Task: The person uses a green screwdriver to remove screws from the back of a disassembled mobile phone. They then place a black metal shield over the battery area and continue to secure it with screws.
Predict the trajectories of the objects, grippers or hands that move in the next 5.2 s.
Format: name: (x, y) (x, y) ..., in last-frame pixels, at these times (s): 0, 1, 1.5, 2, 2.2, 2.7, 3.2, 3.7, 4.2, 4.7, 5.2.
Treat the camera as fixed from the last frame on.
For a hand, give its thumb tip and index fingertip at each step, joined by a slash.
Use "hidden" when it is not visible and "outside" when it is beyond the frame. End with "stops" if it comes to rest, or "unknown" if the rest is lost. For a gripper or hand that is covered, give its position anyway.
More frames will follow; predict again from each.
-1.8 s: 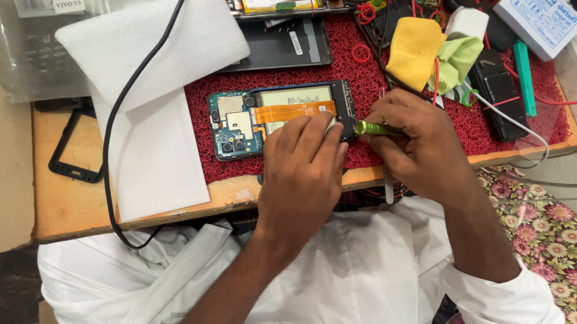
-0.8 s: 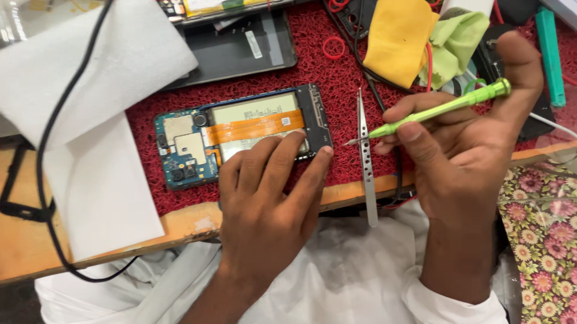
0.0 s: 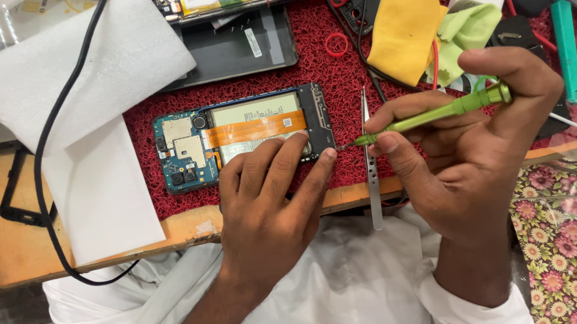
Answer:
green screwdriver: (426, 117) (405, 122) (391, 127) (382, 133) (379, 134) (394, 120) (385, 133) (374, 134) (380, 130) (386, 144) (424, 93)
left hand: (317, 183)/(328, 150) (322, 185)/(331, 153) (325, 183)/(327, 151) (325, 179)/(323, 148) (327, 180)/(323, 149) (328, 178)/(324, 150) (332, 175)/(325, 150) (327, 174)/(318, 147) (322, 173)/(307, 112) (309, 183)/(319, 139) (318, 181)/(322, 148)
right hand: (382, 130)/(470, 71) (365, 140)/(437, 81) (356, 131)/(410, 85) (352, 133)/(411, 87) (336, 132)/(401, 101) (363, 127)/(430, 89) (362, 144)/(405, 97) (363, 142)/(387, 112) (370, 139)/(397, 104) (361, 142)/(403, 123) (422, 86)/(449, 88)

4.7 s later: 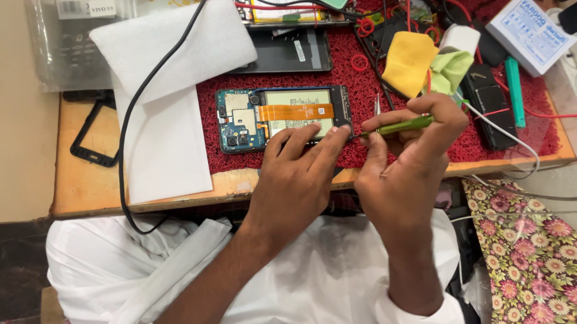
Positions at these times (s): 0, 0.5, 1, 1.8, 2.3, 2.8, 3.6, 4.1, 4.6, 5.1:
opened smartphone with orange ribbon cable: (284, 119) (284, 119) (284, 117) (289, 114) (292, 116) (295, 139) (295, 147) (321, 168) (279, 133) (280, 135)
green screwdriver: (395, 128) (422, 97) (394, 109) (374, 122) stops
left hand: (327, 164)/(342, 127) (333, 164)/(339, 138) outside (310, 148)/(301, 81) (304, 153)/(300, 84) (328, 155)/(288, 81) (280, 236)/(246, 156) (279, 225)/(279, 132) (281, 176)/(280, 80) (298, 181)/(292, 110)
right hand: (373, 132)/(408, 114) (419, 96)/(437, 97) (391, 124)/(409, 106) (372, 155)/(395, 142) (383, 141)/(395, 144) (384, 157)/(411, 143) (303, 200)/(291, 204) (374, 181)/(358, 168) (350, 133)/(347, 72) (303, 187)/(313, 131)

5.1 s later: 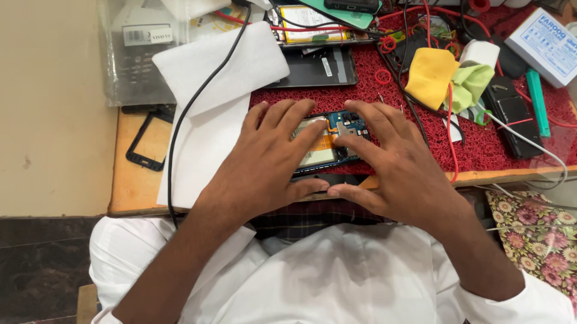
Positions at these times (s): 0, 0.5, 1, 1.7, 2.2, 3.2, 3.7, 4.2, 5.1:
black shield cover: (410, 54) (410, 54) (410, 54) (410, 54) (410, 54) (411, 54) (427, 33) (409, 57) (355, 128)
left hand: (326, 188)/(321, 121) (335, 184)/(337, 139) (331, 184)/(329, 148) (329, 179)/(333, 139) (337, 175)/(335, 131) (344, 175)/(332, 125) (342, 174)/(335, 123) (346, 166)/(335, 121) (340, 124)/(327, 82)
right hand: (331, 193)/(340, 140) (366, 168)/(375, 110) (464, 127)/(484, 96) (350, 197)/(364, 159) (418, 204)/(404, 157) (396, 80)/(410, 49) (446, 23)/(448, 18) (439, 22)/(428, 18) (359, 163)/(356, 97)

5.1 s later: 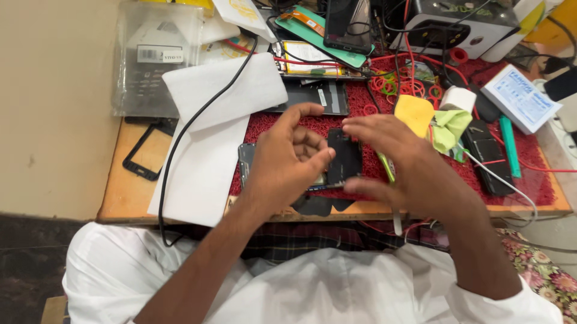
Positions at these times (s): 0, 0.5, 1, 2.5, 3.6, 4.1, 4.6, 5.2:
left hand: (330, 152)/(320, 112) (322, 173)/(314, 146) (324, 191)/(317, 166) (317, 206)/(324, 176) (317, 197)/(331, 188) (321, 202)/(330, 180) (341, 193)/(334, 179) (349, 184)/(334, 156)
right hand: (345, 190)/(346, 128) (349, 195)/(347, 129) (348, 201)/(337, 152) (348, 198)/(342, 142) (454, 234)/(460, 141) (374, 198)/(357, 185) (381, 184)/(362, 175) (360, 169)/(342, 149)

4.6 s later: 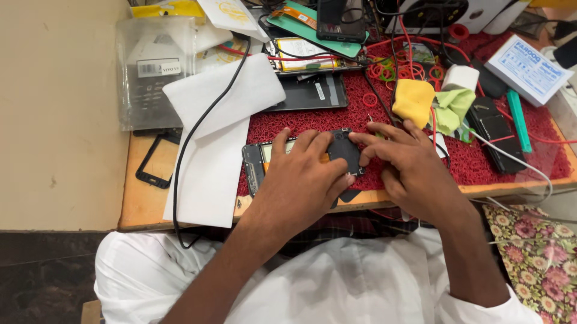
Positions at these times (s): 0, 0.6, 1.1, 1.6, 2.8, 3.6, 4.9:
left hand: (349, 183)/(340, 170) (355, 174)/(338, 147) (357, 173)/(340, 150) (358, 172)/(341, 154) (353, 177)/(338, 158) stops
right hand: (388, 170)/(369, 163) (366, 157)/(345, 139) (314, 89)/(304, 80) (305, 92)/(306, 87) (331, 136)/(332, 130) (337, 135)/(335, 129) (346, 141)/(337, 129)

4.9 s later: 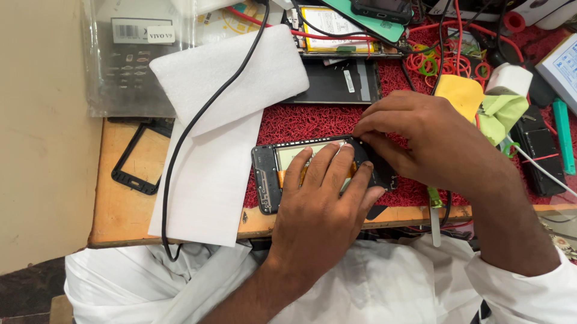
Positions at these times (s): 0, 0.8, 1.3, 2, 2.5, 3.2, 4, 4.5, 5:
opened smartphone with orange ribbon cable: (324, 173) (322, 174) (323, 172) (319, 172) (322, 176) (322, 190) (321, 193) (321, 188) (323, 182)
green screwdriver: (426, 173) (426, 173) (426, 173) (426, 173) (430, 80) (428, 105) (426, 105) (416, 110) (400, 102)
black shield cover: (375, 165) (373, 165) (375, 163) (372, 162) (373, 163) (377, 173) (377, 177) (376, 172) (376, 168)
left hand: (380, 194)/(361, 168) (381, 194)/(362, 167) (378, 194)/(362, 167) (373, 192)/(360, 165) (376, 196)/(361, 169) (382, 200)/(365, 182) (383, 202)/(366, 186) (382, 201)/(364, 180) (379, 198)/(364, 172)
right hand: (372, 145)/(363, 131) (363, 148)/(357, 133) (379, 141)/(373, 126) (436, 215)/(416, 193) (451, 88)/(485, 31) (429, 125)/(438, 88) (426, 134)/(444, 87) (404, 144)/(414, 99) (386, 128)/(404, 85)

